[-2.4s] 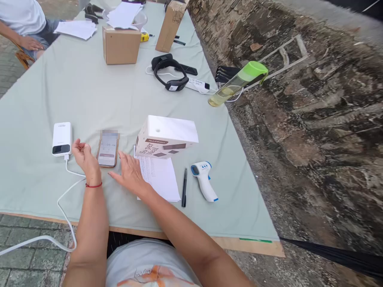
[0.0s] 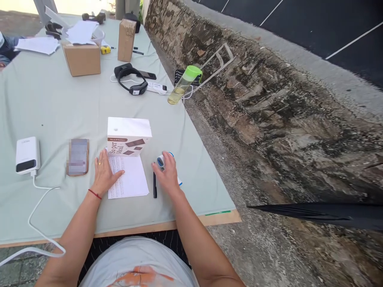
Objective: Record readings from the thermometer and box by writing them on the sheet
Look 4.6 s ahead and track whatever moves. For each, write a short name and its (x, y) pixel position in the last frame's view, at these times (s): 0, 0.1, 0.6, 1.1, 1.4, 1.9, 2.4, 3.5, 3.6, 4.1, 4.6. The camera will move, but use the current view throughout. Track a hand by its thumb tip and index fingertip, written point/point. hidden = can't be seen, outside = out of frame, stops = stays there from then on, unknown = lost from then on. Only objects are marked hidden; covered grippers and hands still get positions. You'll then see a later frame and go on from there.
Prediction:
white Super Meal box: (128, 136) (128, 136) (124, 139) (120, 140) stops
white and blue infrared thermometer: (170, 166) (170, 166) (170, 166) (166, 163) (166, 163) (133, 162) (132, 162) (131, 163) (130, 163) (135, 164) (155, 165)
left hand: (122, 170)/(103, 148) (120, 166)/(101, 147) (118, 163)/(105, 147) (112, 157)/(101, 141) (115, 157)/(102, 140) (112, 155)/(102, 140) (112, 155)/(102, 140) (116, 157)/(102, 141) stops
right hand: (152, 163)/(160, 152) (146, 159)/(152, 148) (134, 152)/(134, 144) (155, 164)/(166, 152) (163, 168)/(166, 165) (130, 165)/(130, 170) (129, 164)/(128, 168) (126, 166)/(126, 168) (127, 166)/(126, 168) (131, 167)/(131, 171) (148, 169)/(147, 166)

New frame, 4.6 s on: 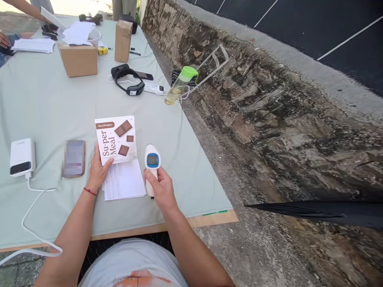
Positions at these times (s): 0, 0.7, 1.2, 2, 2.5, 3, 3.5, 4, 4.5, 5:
white and blue infrared thermometer: (151, 167) (171, 163) (172, 167) stops
black pen: (149, 179) (149, 179) (151, 182) (147, 176) (153, 189) (148, 176) (147, 179) (142, 178) (138, 180) (136, 180)
right hand: (145, 170)/(144, 168) (167, 168)/(176, 162) (150, 178)/(152, 169) (147, 180)/(150, 168) (148, 178)/(144, 172) (133, 174)/(132, 174) (131, 177)/(131, 175) (128, 178)/(128, 177) (125, 178)/(125, 180) (125, 179)/(125, 181)

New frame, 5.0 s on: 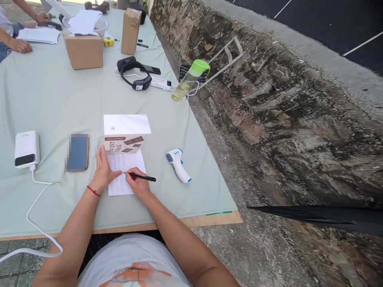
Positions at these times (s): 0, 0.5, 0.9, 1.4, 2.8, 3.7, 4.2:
white Super Meal box: (126, 134) (126, 134) (126, 134) (126, 134) (126, 134) (125, 136) (120, 140)
black pen: (140, 176) (142, 176) (141, 176) (143, 177) (149, 180) stops
left hand: (121, 173)/(101, 143) (121, 172)/(101, 143) (121, 172)/(101, 143) (121, 172)/(101, 143) (121, 172)/(102, 143) (117, 160)/(104, 140) (113, 157)/(101, 140)
right hand: (128, 175)/(127, 177) (128, 175)/(128, 176) (128, 175)/(128, 177) (129, 175)/(129, 176) (139, 170)/(134, 167) (135, 153)/(137, 139) (148, 159)/(153, 145)

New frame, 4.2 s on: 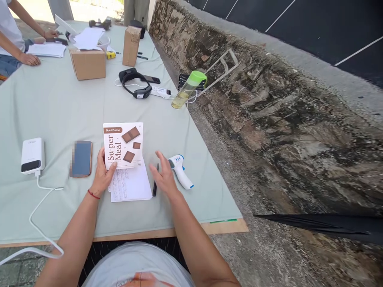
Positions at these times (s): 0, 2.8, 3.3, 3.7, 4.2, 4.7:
white and blue infrared thermometer: (180, 171) (132, 170) (152, 168) (169, 169) (172, 164) (175, 169)
right hand: (150, 165)/(155, 151) (129, 173)/(125, 176) (148, 172)/(144, 174) (162, 173)/(156, 176) (165, 168)/(172, 163) (156, 172)/(160, 165)

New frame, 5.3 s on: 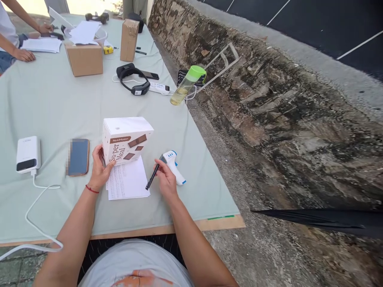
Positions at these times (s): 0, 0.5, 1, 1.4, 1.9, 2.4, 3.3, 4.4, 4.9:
black pen: (153, 175) (151, 180) (143, 180) (140, 180) (141, 181) (142, 181) (143, 180) (142, 181) (149, 182)
left hand: (116, 162)/(103, 145) (114, 161)/(103, 145) (124, 178)/(99, 148) stops
right hand: (156, 170)/(153, 162) (139, 174)/(134, 172) (130, 179)/(129, 180) (129, 180)/(128, 181) (130, 180)/(129, 181) (130, 179)/(130, 180) (131, 179)/(131, 180) (132, 179)/(131, 181) (151, 173)/(143, 166)

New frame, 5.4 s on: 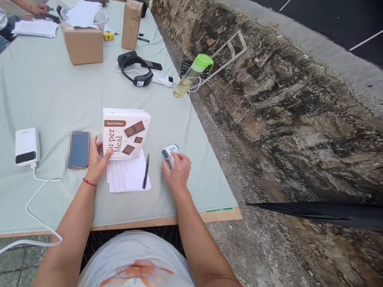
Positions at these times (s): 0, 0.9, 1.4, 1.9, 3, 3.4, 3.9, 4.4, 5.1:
white Super Meal box: (125, 134) (118, 136) (118, 136) (119, 136) (116, 133) (116, 132) (122, 132) stops
white and blue infrared thermometer: (170, 156) (132, 159) (132, 159) (131, 159) (166, 161) (174, 157) (178, 162) stops
black pen: (146, 171) (146, 171) (146, 171) (146, 171) (146, 171) (146, 171) (162, 173) (158, 178) (146, 175)
left hand: (113, 150)/(98, 135) (109, 148)/(108, 144) (109, 149)/(108, 143) (110, 149)/(108, 142) (111, 149)/(106, 142) (110, 150)/(98, 136) (113, 151)/(102, 136) unknown
right hand: (164, 161)/(170, 152) (129, 161)/(125, 163) (128, 161)/(125, 165) (126, 162)/(124, 164) (154, 168)/(149, 166) (169, 162)/(175, 157) (156, 168)/(156, 160) (144, 172)/(143, 168) (131, 175)/(130, 175)

